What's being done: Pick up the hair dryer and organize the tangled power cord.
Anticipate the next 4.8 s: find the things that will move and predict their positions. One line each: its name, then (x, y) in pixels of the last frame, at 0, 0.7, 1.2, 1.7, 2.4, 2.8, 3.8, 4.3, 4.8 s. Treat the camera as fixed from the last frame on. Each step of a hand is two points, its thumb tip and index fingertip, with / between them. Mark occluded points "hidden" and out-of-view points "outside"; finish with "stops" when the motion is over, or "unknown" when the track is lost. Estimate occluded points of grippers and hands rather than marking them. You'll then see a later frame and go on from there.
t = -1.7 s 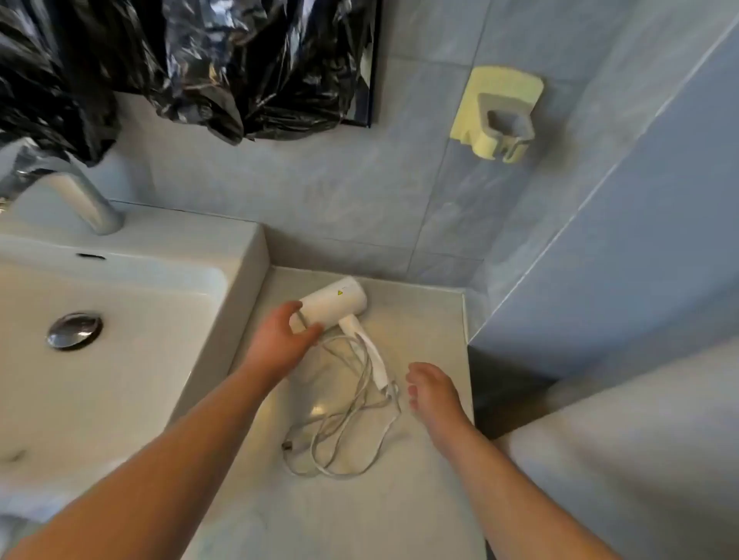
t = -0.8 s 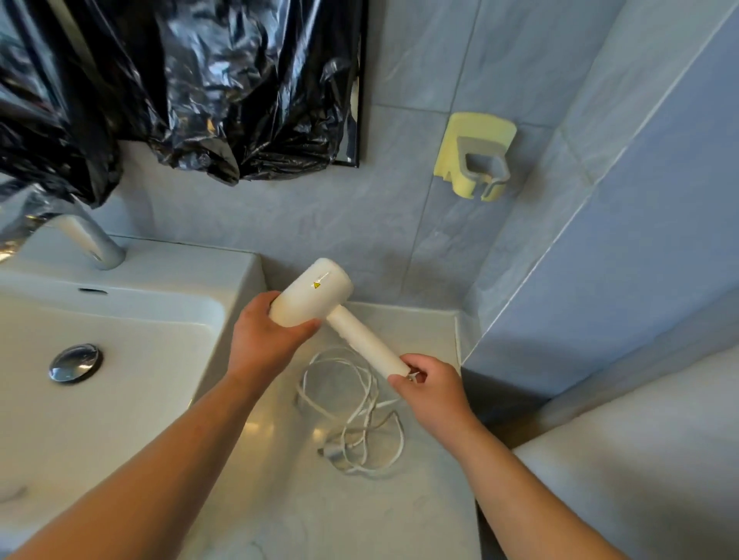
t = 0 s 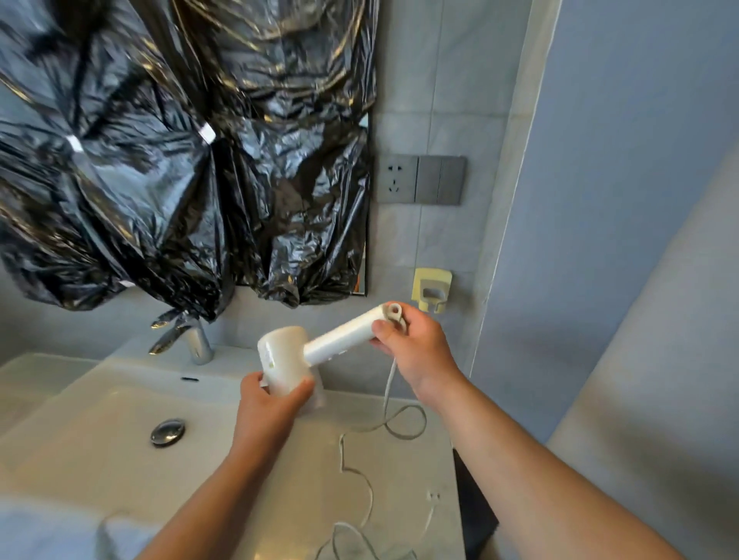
white hair dryer: (309, 351) (287, 323) (276, 290) (272, 295) (257, 277) (261, 278) (276, 271) (306, 261) (313, 255)
white power cord: (387, 421) (329, 294) (298, 289) (294, 291) (321, 249) (277, 290) (278, 287) (312, 262) (325, 332)
left hand: (318, 378)/(282, 375) (304, 279)/(292, 279) (282, 242)/(272, 245) (289, 241)/(278, 234) (265, 255)/(259, 245) (257, 248)/(239, 244) (251, 246)/(241, 250) (279, 260)/(287, 290) (300, 285)/(286, 268)
right hand: (374, 324)/(373, 315) (330, 258)/(320, 266) (338, 260)/(338, 281) (309, 288)/(321, 273) (348, 239)/(334, 242) (280, 297)/(285, 272) (277, 296)/(306, 289) (311, 274)/(326, 279) (313, 258)/(333, 259)

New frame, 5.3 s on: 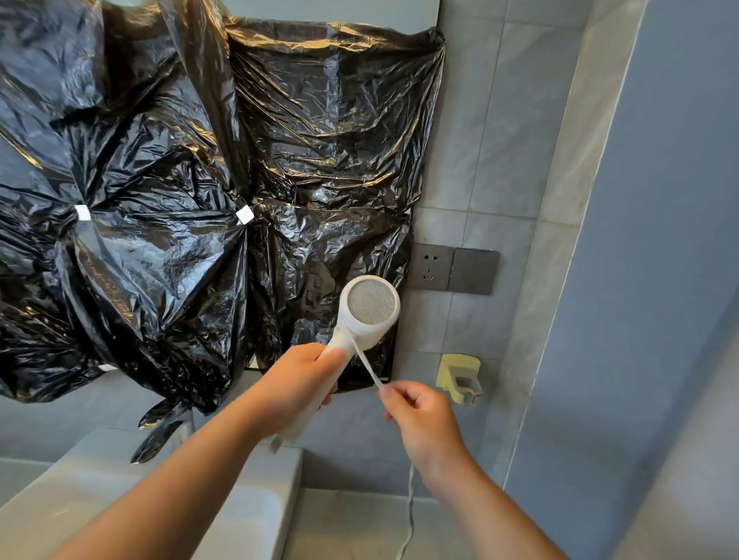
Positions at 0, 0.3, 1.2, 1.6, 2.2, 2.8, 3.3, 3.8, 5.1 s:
white hair dryer: (352, 335) (351, 341) (367, 361) (378, 381) (383, 404) (355, 351) (337, 345) (344, 356) (373, 385)
white power cord: (382, 389) (419, 456) (419, 459) (412, 468) (467, 450) (408, 416) (367, 399) (371, 382) (451, 437)
left hand: (342, 348)/(333, 376) (343, 355)/(363, 385) (355, 363)/(401, 409) (345, 355)/(342, 363) (389, 408)/(401, 363) (364, 338)/(347, 329) (351, 333)/(303, 318) (360, 366)/(329, 324) (392, 397)/(374, 356)
right hand: (381, 387)/(377, 405) (389, 367)/(388, 381) (391, 368)/(390, 337) (397, 379)/(397, 351) (389, 382)/(372, 364) (391, 382)/(381, 394) (372, 404)/(352, 410) (385, 365)/(374, 368) (387, 362)/(416, 372)

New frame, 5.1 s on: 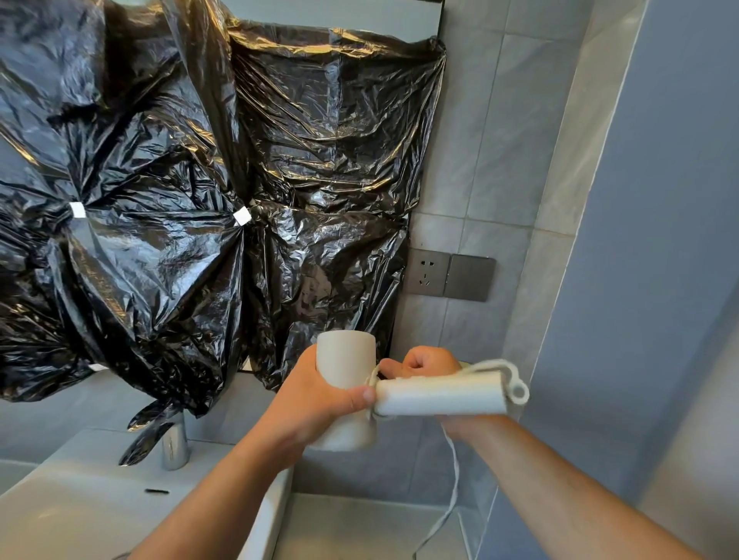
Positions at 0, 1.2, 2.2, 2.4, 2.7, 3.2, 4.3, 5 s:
white hair dryer: (367, 390) (341, 364) (358, 366) (356, 364) (353, 368) (380, 361) (392, 327) (403, 355)
white power cord: (445, 445) (368, 411) (361, 385) (360, 382) (358, 385) (395, 385) (406, 339) (439, 380)
left hand: (386, 403)/(368, 361) (361, 401)/(320, 305) (355, 410)/(332, 300) (357, 410)/(330, 298) (356, 410)/(341, 325) (395, 406)/(366, 298) (423, 336)/(358, 289) (417, 389)/(370, 284)
right hand: (382, 368)/(410, 378) (366, 407)/(372, 432) (376, 371)/(388, 388) (375, 372)/(380, 387) (374, 379)/(375, 390) (417, 394)/(426, 401) (421, 376)/(399, 368) (458, 363)/(447, 361)

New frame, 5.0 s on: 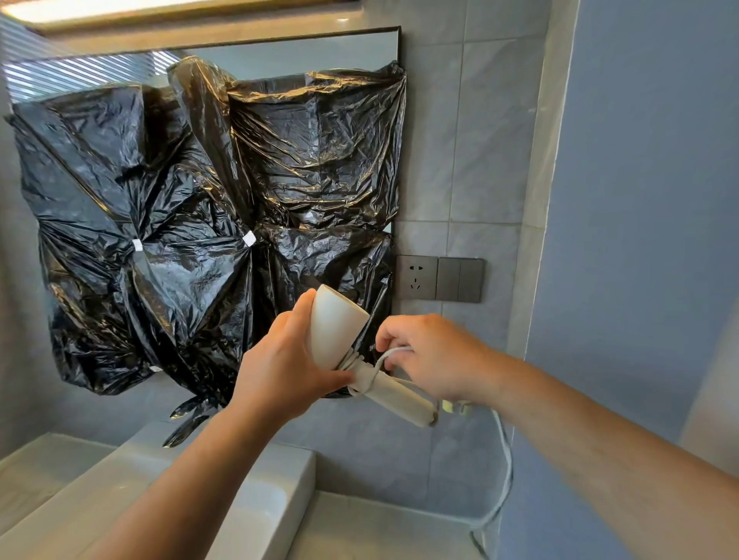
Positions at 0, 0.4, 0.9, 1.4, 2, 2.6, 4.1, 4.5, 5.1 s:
white hair dryer: (344, 348) (355, 348) (369, 352) (366, 352) (367, 350) (363, 353) (339, 366) (349, 355) (341, 354)
white power cord: (369, 369) (369, 367) (381, 372) (376, 367) (374, 356) (377, 356) (351, 392) (355, 369) (364, 369)
left hand: (356, 378)/(314, 286) (370, 399)/(339, 289) (398, 409)/(338, 287) (389, 395)/(330, 289) (381, 368)/(346, 305) (374, 361)/(353, 328) (342, 400)/(334, 312) (349, 372)/(337, 316) (361, 363)/(315, 329)
right hand: (390, 354)/(377, 352) (377, 327)/(375, 330) (393, 328)/(400, 347) (401, 329)/(403, 347) (407, 349)/(403, 352) (386, 368)/(383, 351) (373, 372)/(392, 376) (376, 342)/(380, 367) (362, 417)/(357, 396)

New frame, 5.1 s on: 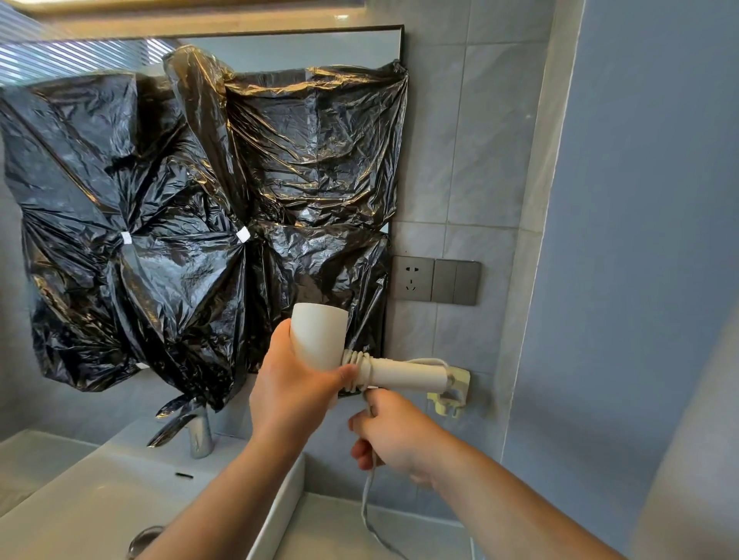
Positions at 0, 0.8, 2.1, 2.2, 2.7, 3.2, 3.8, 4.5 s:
white hair dryer: (336, 354) (346, 340) (367, 358) (366, 354) (365, 353) (351, 352) (342, 350) (352, 343)
white power cord: (359, 371) (366, 373) (374, 387) (373, 382) (371, 381) (357, 362) (364, 360) (366, 371)
left hand: (356, 365)/(310, 329) (365, 372)/(335, 310) (383, 419)/(348, 300) (379, 421)/(349, 304) (371, 420)/(340, 297) (373, 391)/(334, 316) (373, 381)/(290, 302) (369, 404)/(324, 294)
right hand: (356, 419)/(351, 398) (375, 380)/(375, 389) (400, 388)/(401, 398) (401, 380)/(406, 391) (394, 383)/(388, 405) (404, 380)/(378, 374) (392, 406)/(380, 412) (374, 389)/(400, 374)

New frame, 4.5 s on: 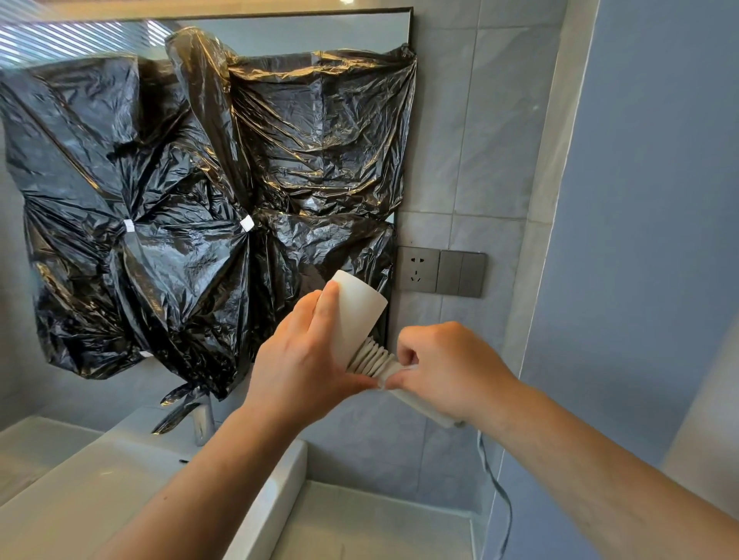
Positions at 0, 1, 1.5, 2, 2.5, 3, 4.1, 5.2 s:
white hair dryer: (359, 333) (352, 345) (356, 369) (342, 351) (354, 337) (359, 349) (345, 333) (341, 336)
white power cord: (373, 360) (363, 374) (357, 386) (365, 361) (374, 377) (378, 374) (374, 348) (356, 362)
left hand: (375, 394)/(330, 283) (343, 353)/(323, 312) (335, 358)/(341, 356) (326, 341)/(320, 351) (369, 357)/(338, 326) (349, 346)/(336, 326) (339, 326)/(320, 321) (315, 334)/(313, 315)
right hand: (381, 378)/(407, 364) (361, 388)/(363, 378) (382, 382)/(381, 403) (389, 409)/(371, 393) (400, 408)/(379, 407) (412, 371)/(413, 373) (402, 398)/(384, 387) (397, 357)/(402, 358)

